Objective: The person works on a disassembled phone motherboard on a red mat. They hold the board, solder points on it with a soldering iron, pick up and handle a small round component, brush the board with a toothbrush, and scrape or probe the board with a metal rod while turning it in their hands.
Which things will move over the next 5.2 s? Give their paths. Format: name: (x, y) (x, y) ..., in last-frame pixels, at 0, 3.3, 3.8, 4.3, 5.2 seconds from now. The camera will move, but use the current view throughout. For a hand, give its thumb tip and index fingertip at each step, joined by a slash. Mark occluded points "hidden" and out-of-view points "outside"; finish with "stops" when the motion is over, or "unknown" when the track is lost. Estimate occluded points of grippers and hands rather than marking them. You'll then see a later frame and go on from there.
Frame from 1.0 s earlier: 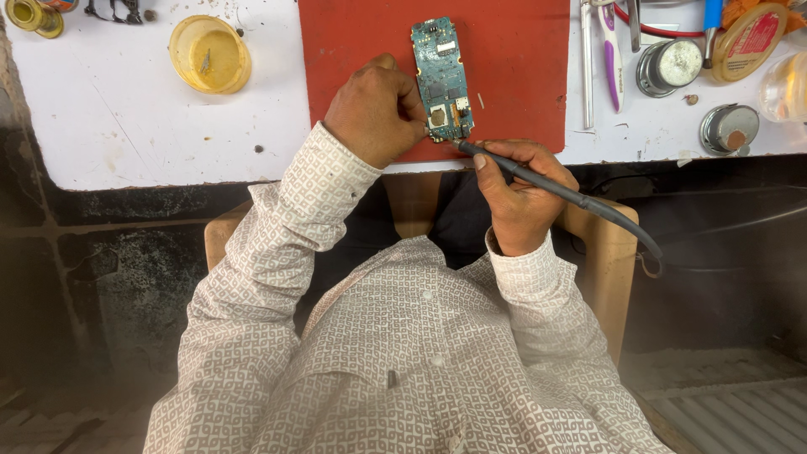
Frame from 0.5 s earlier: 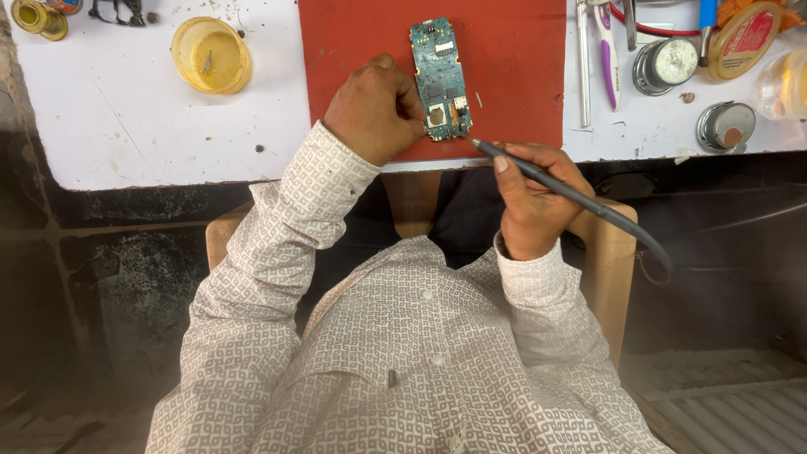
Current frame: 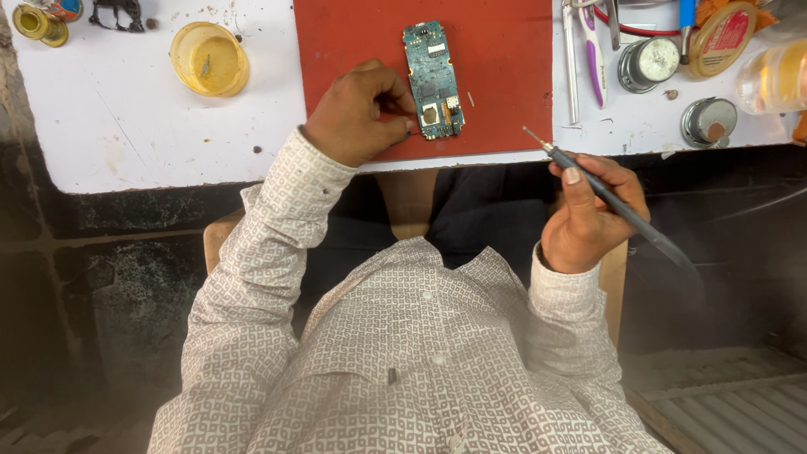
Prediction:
small round speaker component: (412, 127) (369, 130) (369, 130) (384, 130) hidden
purple and white toothbrush: (591, 45) (591, 45) (591, 45) (591, 45) (562, 140)
left hand: (409, 126)/(404, 114) (337, 106)/(345, 97) (342, 106)/(352, 98) (399, 138)/(392, 109) (425, 157)/(437, 126)

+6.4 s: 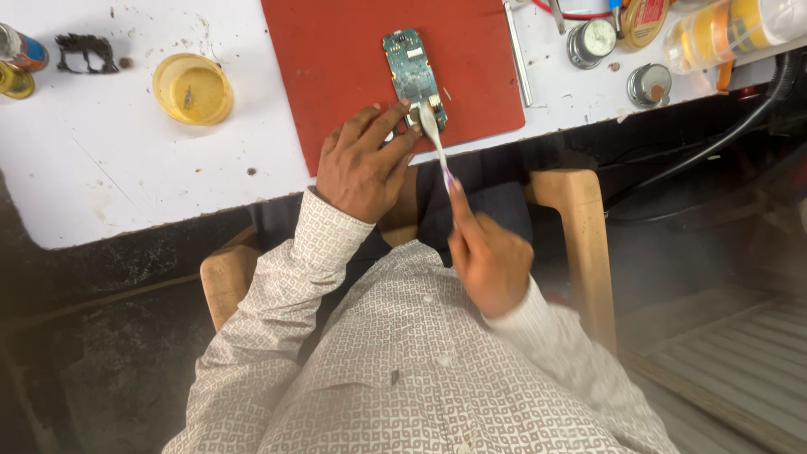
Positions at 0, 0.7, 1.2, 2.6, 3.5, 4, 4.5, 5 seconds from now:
purple and white toothbrush: (445, 170) (444, 153) (439, 155) (491, 134) (572, 60) stops
silver metal rod knife: (518, 55) (518, 55) (518, 55) (518, 55) (518, 55) (516, 56) (536, 84) (523, 87)
left hand: (407, 152)/(413, 131) (406, 151)/(412, 132) (407, 151)/(413, 131) (409, 152)/(412, 137) (406, 159)/(415, 137) (404, 171)/(408, 135) (401, 169)/(399, 128) (393, 162)/(389, 124)
right hand: (460, 225)/(457, 182) (456, 206)/(453, 160) (452, 211)/(449, 166) (539, 161)/(506, 135) (512, 99)/(528, 94) (529, 100)/(531, 94) (551, 135)/(557, 116) (509, 138)/(527, 118)

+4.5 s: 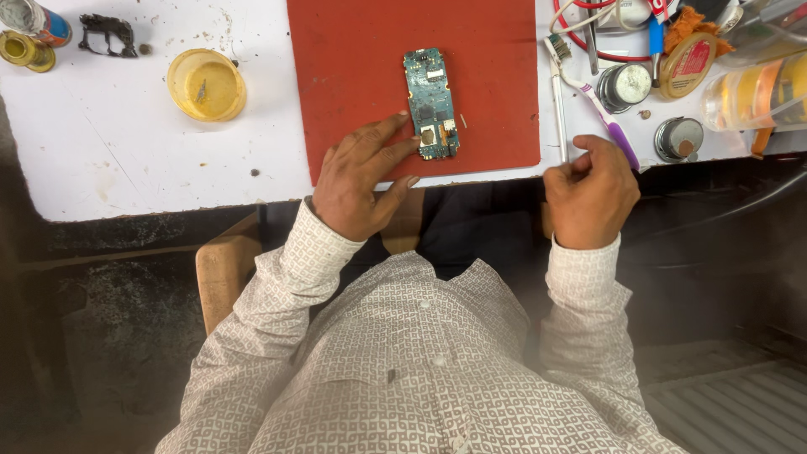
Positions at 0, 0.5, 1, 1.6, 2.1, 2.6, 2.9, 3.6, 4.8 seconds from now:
green phone motherboard: (431, 103) (430, 102) (430, 102) (430, 102) (456, 93) (456, 107) (458, 107) (465, 112) (465, 110)
silver metal rod knife: (560, 119) (545, 122) (535, 193) (538, 232) (586, 210) (494, 184) (487, 173) stops
left hand: (411, 182)/(414, 141) (403, 174)/(404, 136) (435, 197)/(422, 144) (446, 218)/(440, 190) (439, 142)/(436, 72) (415, 143)/(391, 95) (423, 146)/(396, 111) (422, 148)/(405, 114) (425, 148)/(404, 110)
right hand: (570, 168)/(579, 149) (526, 165)/(547, 147) (584, 210)/(597, 209) (526, 219)/(498, 209) (543, 183)/(548, 174) (456, 159)/(462, 143) (447, 146)/(450, 134) (448, 144)/(455, 133) (443, 139)/(447, 134)

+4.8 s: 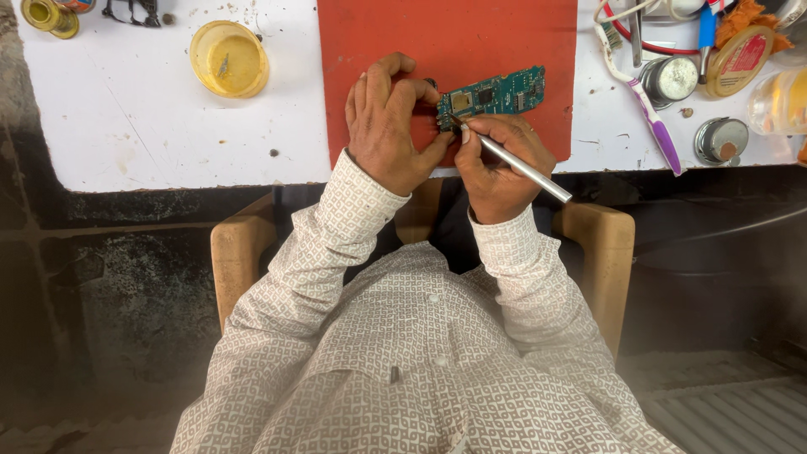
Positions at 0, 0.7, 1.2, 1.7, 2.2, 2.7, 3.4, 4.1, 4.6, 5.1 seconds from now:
green phone motherboard: (492, 98) (488, 104) (484, 94) (475, 98) (457, 121) (444, 114) (448, 123) stops
silver metal rod knife: (516, 163) (561, 142) (567, 128) (555, 152) (534, 180) (555, 137) (548, 124) (546, 128) (553, 122) (547, 128)
left hand: (446, 137)/(428, 96) (443, 131)/(431, 97) (453, 82)/(421, 45) (462, 92)/(448, 81) (458, 108)/(442, 66) (457, 88)/(456, 55) (463, 99)/(460, 71) stops
right hand: (467, 128)/(471, 124) (527, 86)/(531, 64) (519, 85)/(527, 78) (506, 111)/(518, 103) (479, 143)/(493, 131) (515, 102)/(527, 87) (490, 99)/(500, 86) (492, 107)/(494, 103) (493, 102)/(496, 96) (493, 99)/(496, 90)

